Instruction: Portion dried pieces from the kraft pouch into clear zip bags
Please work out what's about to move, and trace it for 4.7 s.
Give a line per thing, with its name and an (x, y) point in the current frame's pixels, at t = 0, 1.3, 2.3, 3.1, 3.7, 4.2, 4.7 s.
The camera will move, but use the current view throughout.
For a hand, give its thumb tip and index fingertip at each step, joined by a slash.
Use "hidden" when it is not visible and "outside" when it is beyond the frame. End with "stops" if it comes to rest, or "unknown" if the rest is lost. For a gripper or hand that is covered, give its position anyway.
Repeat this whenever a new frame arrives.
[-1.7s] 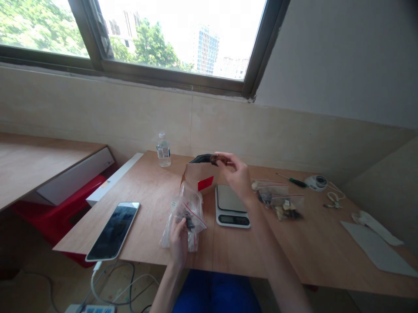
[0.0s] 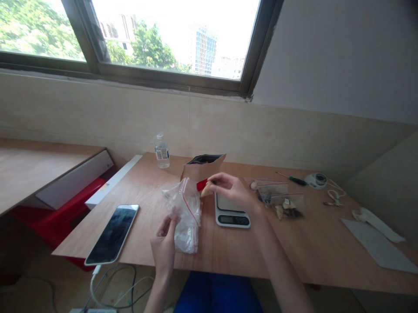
clear zip bag with red seal: (183, 205) (197, 210) (184, 221) (184, 230) stops
zip bag of dark dried pieces: (268, 194) (268, 194) (268, 194) (293, 210) (297, 210) (258, 211) (205, 240)
zip bag of pale and dark dried pieces: (288, 207) (288, 207) hidden (307, 216) (314, 228) stops
left hand: (178, 217)/(176, 211) (191, 219)/(188, 210) (193, 226)/(192, 211) (240, 252)/(249, 256) (229, 242)/(238, 248) (222, 233)/(229, 233) (203, 227)/(200, 230)
right hand: (210, 186)/(208, 180) (209, 194)/(206, 195) unknown

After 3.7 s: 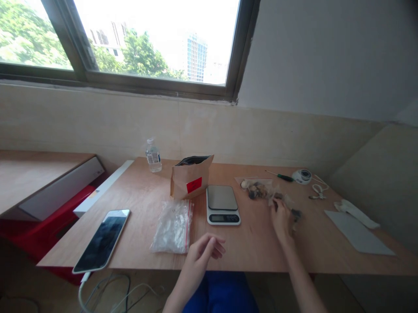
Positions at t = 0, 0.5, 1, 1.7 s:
zip bag of dark dried pieces: (277, 203) (226, 201) (189, 234) (187, 228)
left hand: (216, 238)/(225, 243) (208, 229)/(216, 229) (190, 225)/(189, 229) (206, 233)/(204, 243)
right hand: (273, 204)/(271, 199) (249, 215)/(240, 205) (208, 249)/(193, 231) (211, 229)/(210, 237)

